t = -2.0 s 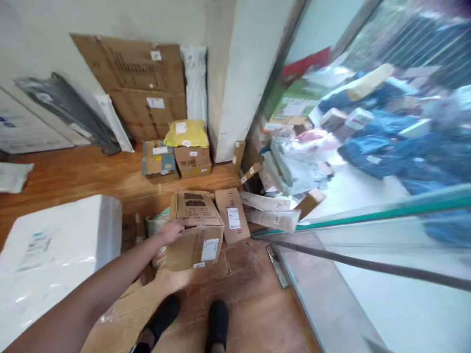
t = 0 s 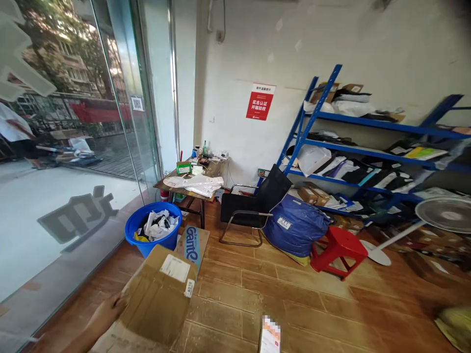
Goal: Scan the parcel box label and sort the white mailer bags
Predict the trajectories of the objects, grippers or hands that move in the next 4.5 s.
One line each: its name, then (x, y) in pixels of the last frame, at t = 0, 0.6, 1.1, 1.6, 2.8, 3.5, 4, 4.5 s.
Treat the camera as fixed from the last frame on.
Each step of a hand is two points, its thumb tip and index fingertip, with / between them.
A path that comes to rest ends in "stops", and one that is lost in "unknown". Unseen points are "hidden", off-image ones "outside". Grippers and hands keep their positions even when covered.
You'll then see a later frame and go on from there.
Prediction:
brown cardboard parcel box: (156, 299) (194, 263) (213, 245) (215, 253) (218, 244) stops
smartphone: hidden hidden hidden (247, 224) (248, 207) (240, 221) stops

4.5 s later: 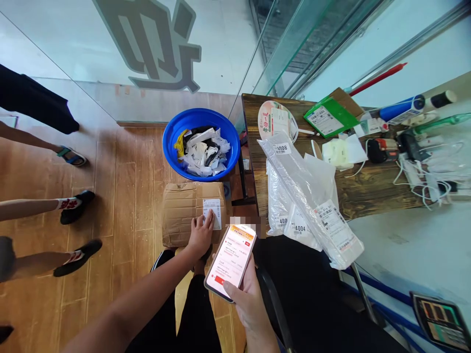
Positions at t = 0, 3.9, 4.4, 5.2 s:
smartphone: (231, 261) (349, 204) stops
long narrow white mailer bag: (311, 199) (300, 205) (311, 203) (311, 203)
right hand: (226, 279)/(240, 243) (299, 224)/(315, 205) (218, 240)/(228, 228) (214, 230)/(223, 227)

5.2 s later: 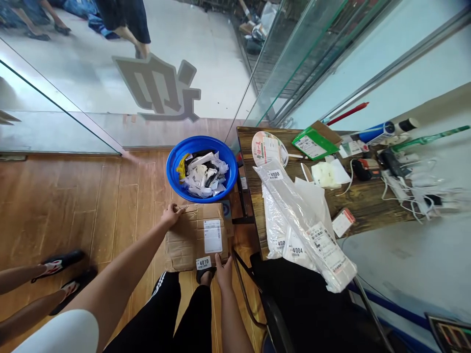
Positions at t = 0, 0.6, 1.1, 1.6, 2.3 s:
brown cardboard parcel box: (196, 235) (195, 236) (199, 249) stops
long narrow white mailer bag: (305, 224) (305, 224) (291, 207) (282, 228) (280, 230)
left hand: (183, 208)/(176, 206) (177, 214)/(161, 211) (188, 227)/(175, 220) unknown
right hand: (216, 253)/(225, 249) (221, 253)/(230, 252) (306, 252)/(334, 243) (283, 266)/(299, 256) (290, 278)/(290, 258)

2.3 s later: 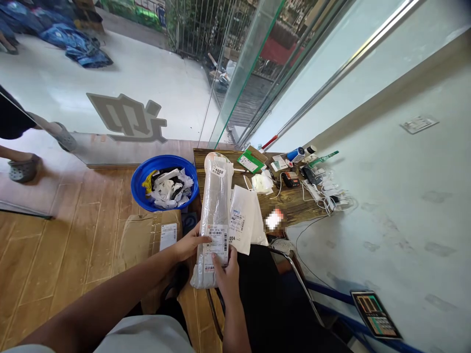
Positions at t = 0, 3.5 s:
long narrow white mailer bag: (213, 221) (149, 257)
large white mailer bag: (244, 219) (211, 226)
left hand: (212, 241)/(213, 224) (149, 259)/(151, 248)
right hand: (215, 252)/(223, 243) (250, 225)/(251, 227)

